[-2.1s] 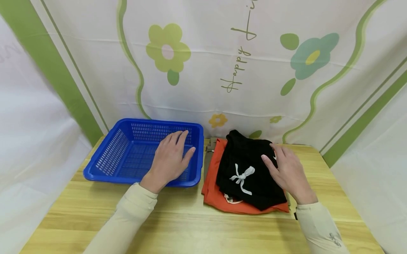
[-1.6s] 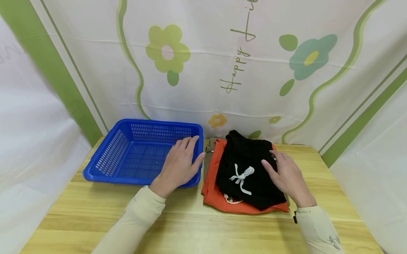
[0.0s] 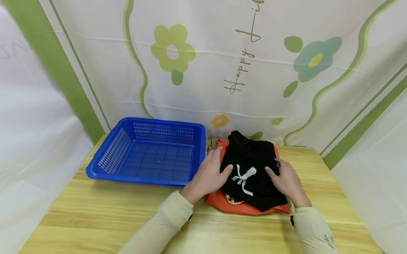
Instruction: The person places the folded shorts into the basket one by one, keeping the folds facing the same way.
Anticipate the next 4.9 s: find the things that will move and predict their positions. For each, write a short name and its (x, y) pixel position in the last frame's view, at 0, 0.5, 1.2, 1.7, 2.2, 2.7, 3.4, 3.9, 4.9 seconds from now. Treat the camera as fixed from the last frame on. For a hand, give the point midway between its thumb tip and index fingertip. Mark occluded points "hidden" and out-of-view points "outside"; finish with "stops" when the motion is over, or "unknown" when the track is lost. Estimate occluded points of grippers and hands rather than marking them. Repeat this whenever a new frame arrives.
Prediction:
black shorts with white drawstring: (252, 171) (252, 171) (253, 171) (252, 171) (253, 171) (254, 172) (256, 178) stops
left hand: (228, 156) (230, 159) (230, 159) (230, 158) (232, 159) (233, 160) (238, 167) (242, 165) (247, 171)
right hand: (273, 165) (273, 167) (276, 170) (274, 172) (270, 173) (268, 175) stops

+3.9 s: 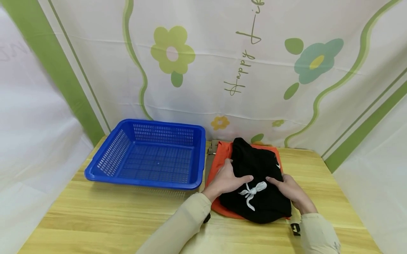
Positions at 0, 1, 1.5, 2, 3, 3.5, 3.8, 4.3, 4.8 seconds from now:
black shorts with white drawstring: (258, 182) (258, 183) (258, 182) (258, 183) (253, 180) (256, 178) (256, 179) (255, 178) (249, 174)
left hand: (242, 167) (247, 174) (247, 171) (244, 167) (231, 162) (231, 167) (240, 175) (230, 165) (222, 162)
right hand: (269, 180) (269, 179) (269, 178) (269, 172) (272, 164) (273, 163) (273, 164) (273, 163) (270, 159)

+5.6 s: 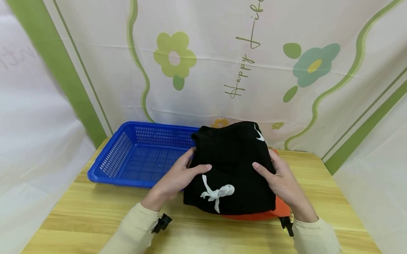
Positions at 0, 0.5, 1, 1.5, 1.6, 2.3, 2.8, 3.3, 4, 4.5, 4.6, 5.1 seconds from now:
black shorts with white drawstring: (231, 169) (215, 165) (198, 159) (187, 154) (185, 153) (168, 151) (160, 152) (157, 153) (154, 153) (155, 154) (155, 155) (155, 158)
left hand: (203, 154) (186, 147) (171, 141) (160, 137) (158, 137) (144, 133) (137, 132) (135, 135) (131, 140) (132, 144) (132, 146) (132, 151)
right hand: (254, 157) (242, 152) (225, 146) (213, 141) (211, 141) (194, 140) (186, 140) (182, 142) (182, 146) (181, 151) (181, 152) (183, 157)

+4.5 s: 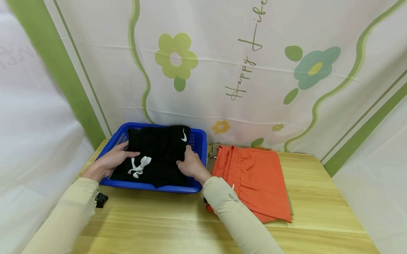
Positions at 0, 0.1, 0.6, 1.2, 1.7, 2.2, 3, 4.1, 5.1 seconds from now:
black shorts with white drawstring: (155, 156) (155, 157) (154, 159) (155, 162) (155, 163) (156, 163) stops
left hand: (132, 146) (132, 147) (132, 152) (132, 157) (130, 160) (132, 149) (142, 163) unknown
right hand: (182, 152) (182, 154) (183, 159) (181, 161) (178, 165) (175, 164) unknown

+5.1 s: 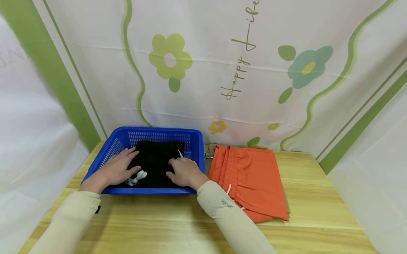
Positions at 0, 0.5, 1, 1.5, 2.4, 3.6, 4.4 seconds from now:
left hand: (138, 161) (146, 159) (157, 161) (167, 157) (184, 157) (210, 164) (232, 175)
right hand: (166, 170) (172, 165) (186, 161) (206, 157) (234, 154) (257, 163) (266, 170)

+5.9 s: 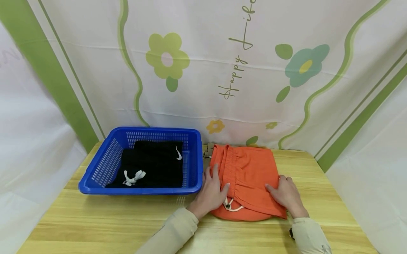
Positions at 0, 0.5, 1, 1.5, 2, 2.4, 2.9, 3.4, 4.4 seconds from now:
left hand: (223, 174) (221, 173) (221, 176) (226, 176) (228, 178) (229, 178) (232, 178) stops
right hand: (275, 183) (273, 184) (270, 185) (266, 184) (265, 182) (264, 182) (266, 180) (265, 178) (271, 178)

